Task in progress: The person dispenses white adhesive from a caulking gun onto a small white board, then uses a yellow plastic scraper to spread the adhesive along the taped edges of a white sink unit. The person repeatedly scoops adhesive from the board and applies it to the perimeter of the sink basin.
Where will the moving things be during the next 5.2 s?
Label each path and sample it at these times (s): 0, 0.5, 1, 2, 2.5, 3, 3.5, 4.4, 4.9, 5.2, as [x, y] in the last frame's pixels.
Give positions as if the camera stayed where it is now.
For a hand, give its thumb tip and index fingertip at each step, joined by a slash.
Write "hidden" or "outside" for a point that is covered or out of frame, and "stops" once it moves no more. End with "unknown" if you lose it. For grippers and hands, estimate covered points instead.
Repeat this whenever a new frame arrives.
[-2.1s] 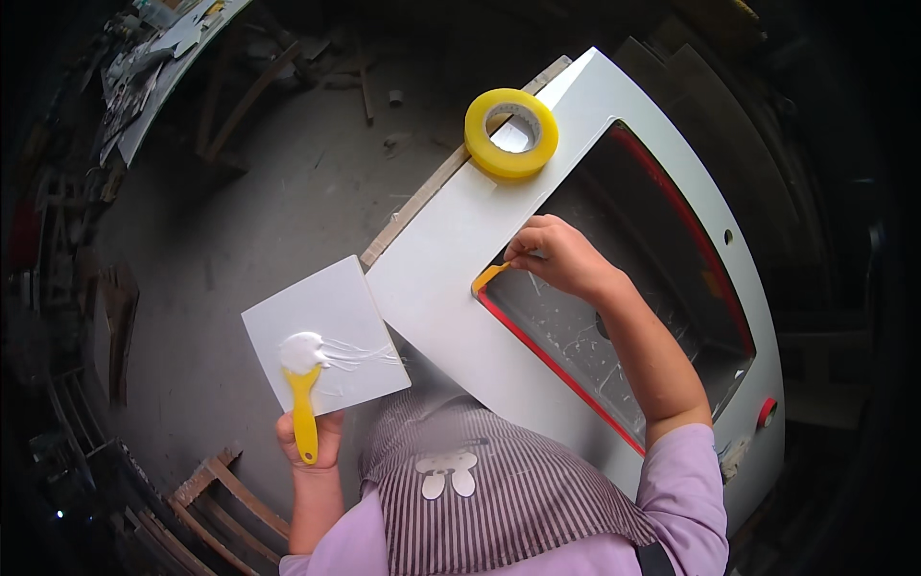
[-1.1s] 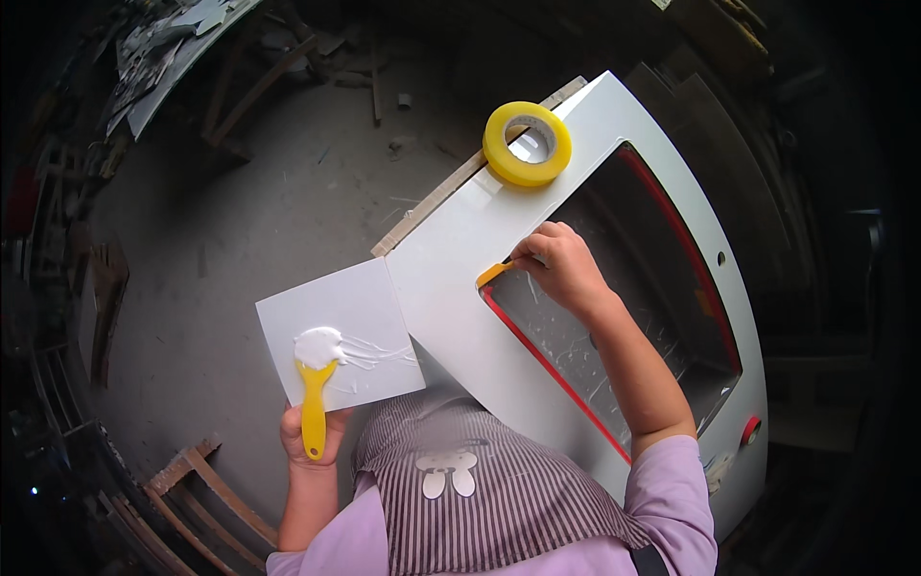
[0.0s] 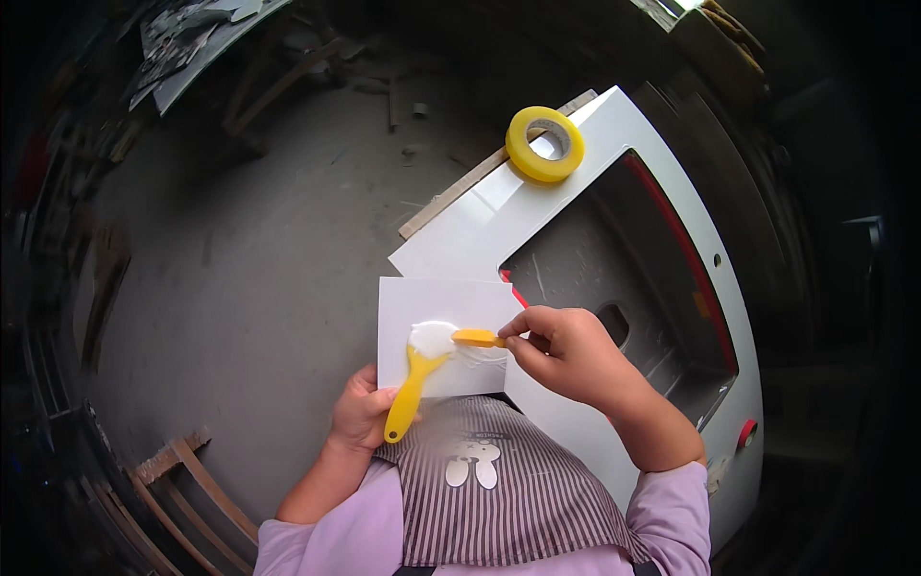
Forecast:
left hand: [392, 391]/[402, 366] [338, 369]/[351, 338] [315, 349]/[336, 317] [312, 340]/[333, 310] [326, 348]/[348, 320] [390, 369]/[407, 348] [372, 375]/[389, 354] [339, 365]/[362, 332] stops
right hand: [521, 348]/[514, 340] [550, 325]/[543, 321] [519, 319]/[515, 302] [519, 315]/[514, 300] [553, 343]/[541, 331] [518, 381]/[507, 357] [574, 355]/[563, 336] [566, 345]/[556, 334] [584, 385]/[579, 375] [606, 390]/[598, 377]

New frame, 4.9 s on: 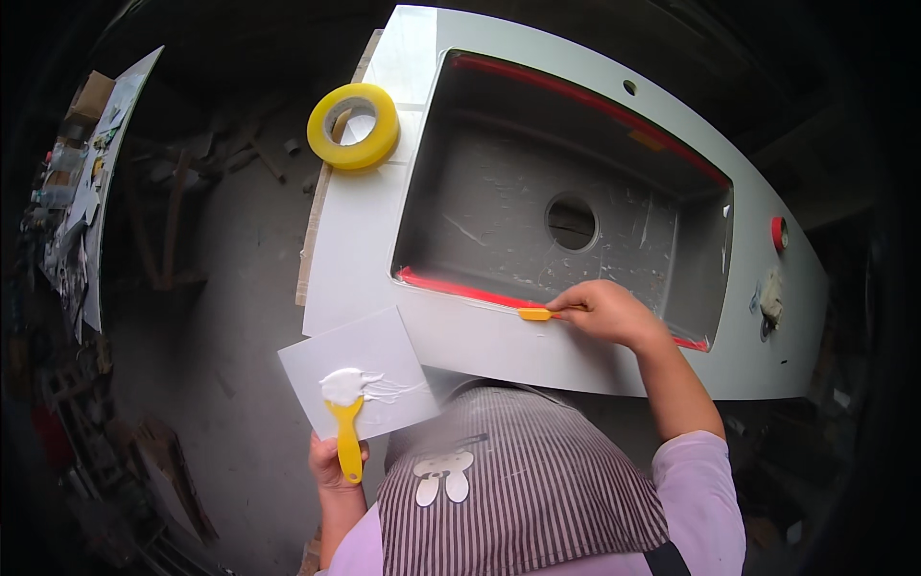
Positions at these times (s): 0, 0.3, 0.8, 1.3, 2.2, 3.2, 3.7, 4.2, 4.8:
left hand: [331, 444]/[331, 401] [333, 445]/[335, 401] [336, 453]/[338, 412] [372, 449]/[378, 410] [469, 438]/[472, 411] [476, 481]/[460, 448] [488, 483]/[476, 448] [491, 483]/[478, 446] [499, 485]/[489, 448]
right hand: [562, 315]/[554, 306] [585, 310]/[570, 300] [522, 304]/[509, 295] [633, 324]/[620, 315] [592, 388]/[572, 379] [640, 319]/[624, 313] [645, 320]/[631, 315] [635, 325]/[622, 317] [627, 326]/[613, 317]

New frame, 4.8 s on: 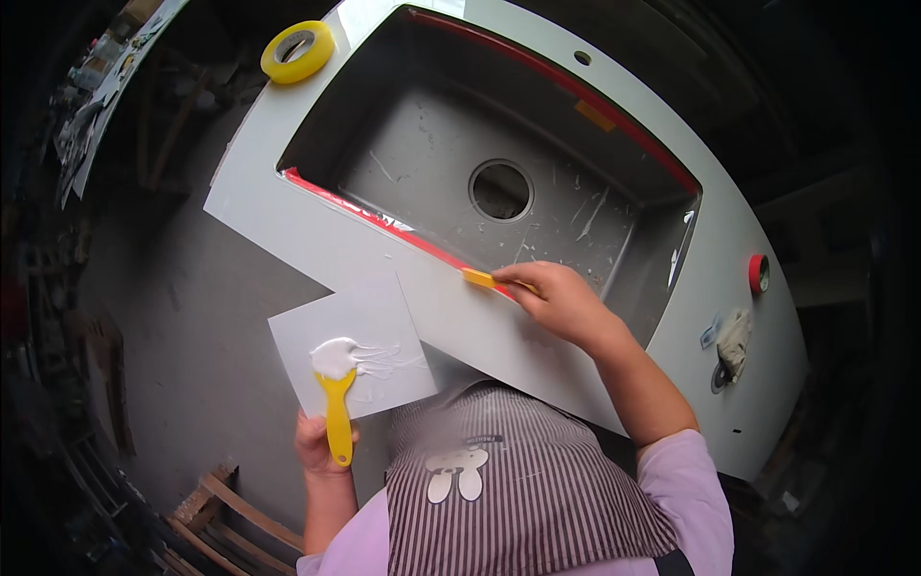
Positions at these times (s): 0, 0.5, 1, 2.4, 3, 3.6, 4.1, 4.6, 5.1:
left hand: [317, 421]/[324, 379] [332, 419]/[339, 377] [435, 404]/[447, 377] [364, 409]/[385, 397] [372, 410]/[386, 364] [365, 409]/[382, 366] [371, 409]/[387, 365] [389, 418]/[402, 374] [503, 398]/[514, 376]
right hand: [511, 289]/[499, 277] [572, 328]/[558, 320] [590, 370]/[576, 353] [624, 351]/[613, 339] [644, 374]/[635, 366] [607, 356]/[596, 345] [647, 374]/[639, 368] [671, 342]/[661, 327] [637, 386]/[629, 371]

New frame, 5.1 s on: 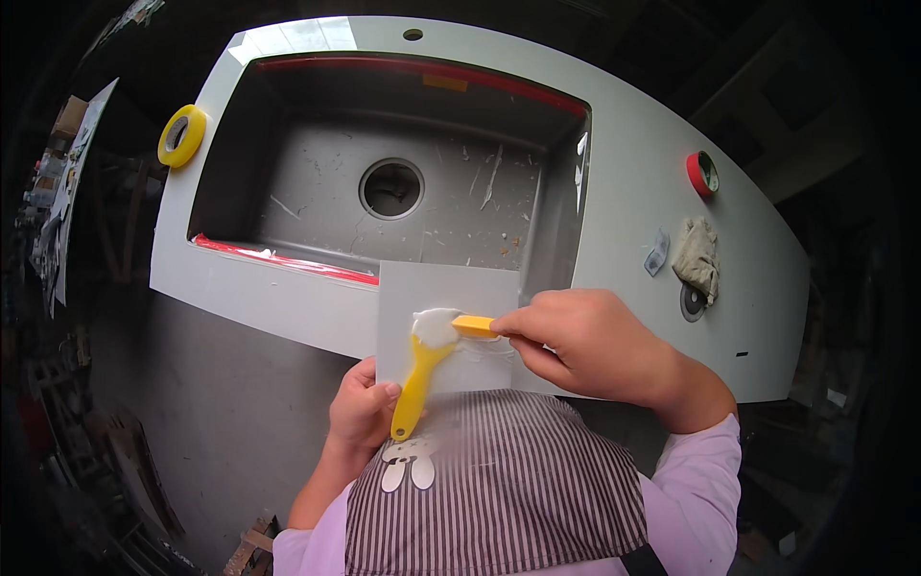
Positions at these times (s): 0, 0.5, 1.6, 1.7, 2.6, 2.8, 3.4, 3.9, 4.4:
left hand: [391, 386]/[409, 362] [321, 387]/[336, 347] [304, 391]/[321, 359] [302, 393]/[320, 354] [299, 357]/[322, 343] [294, 321]/[321, 290] [323, 222]/[360, 221] [336, 206]/[369, 212] [339, 202]/[375, 207]
right hand: [524, 344]/[505, 329] [603, 294]/[585, 281] [590, 299]/[578, 296] [583, 309]/[572, 305] [585, 293]/[582, 298] [596, 271]/[588, 267] [510, 370]/[504, 376] [512, 340]/[499, 349] [515, 327]/[493, 335]

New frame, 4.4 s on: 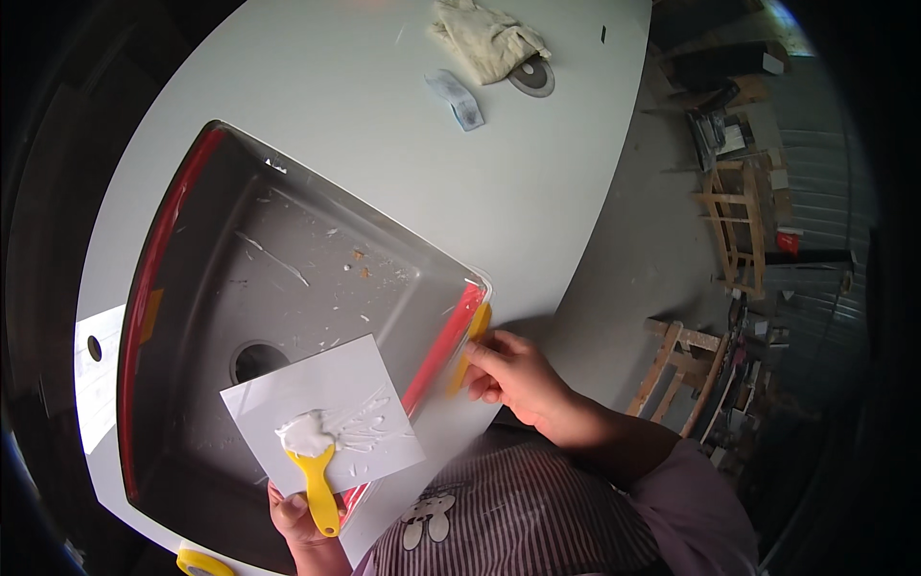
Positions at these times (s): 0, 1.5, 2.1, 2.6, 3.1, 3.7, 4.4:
left hand: [296, 497]/[298, 451] [367, 505]/[371, 478] [438, 539]/[403, 503] [533, 508]/[483, 482] [538, 496]/[492, 470] [537, 492]/[488, 466] [533, 489]/[483, 462]
right hand: [467, 339]/[463, 356] [477, 440]/[482, 430] [474, 249]/[471, 245] [448, 217]/[438, 203] [434, 220]/[421, 211] [426, 217]/[414, 211] [437, 229]/[424, 225]

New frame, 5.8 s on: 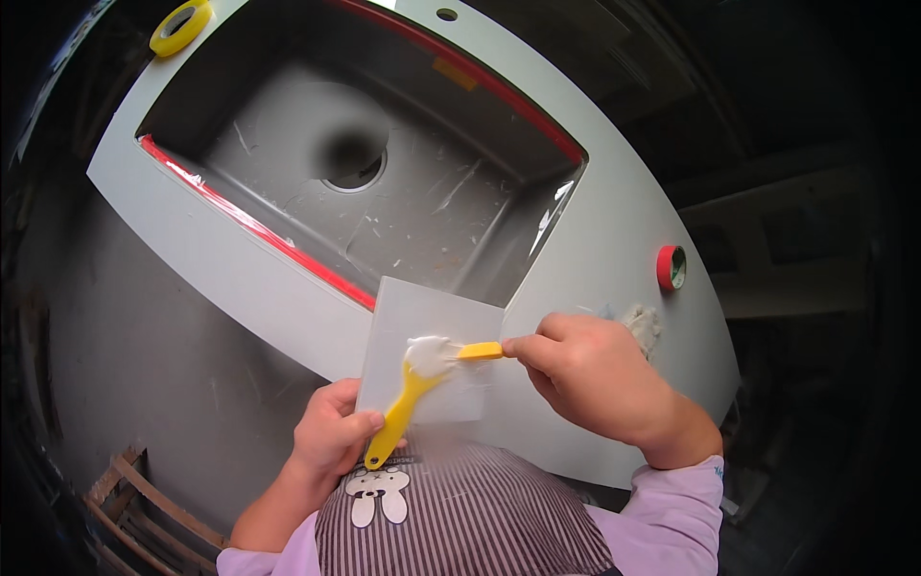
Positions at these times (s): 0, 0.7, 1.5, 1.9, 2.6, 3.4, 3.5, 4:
left hand: [379, 413]/[389, 391] [303, 397]/[322, 358] [309, 394]/[331, 361] [308, 392]/[330, 359] [314, 389]/[337, 358] [336, 297]/[365, 281] [331, 287]/[360, 270] [331, 243]/[347, 242]
right hand: [542, 359]/[521, 348] [554, 257]/[559, 249] [560, 243]/[564, 236] [558, 250]/[563, 241] [585, 199]/[583, 190] [542, 281]/[537, 287] [521, 278]/[517, 286] [519, 245]/[522, 258]

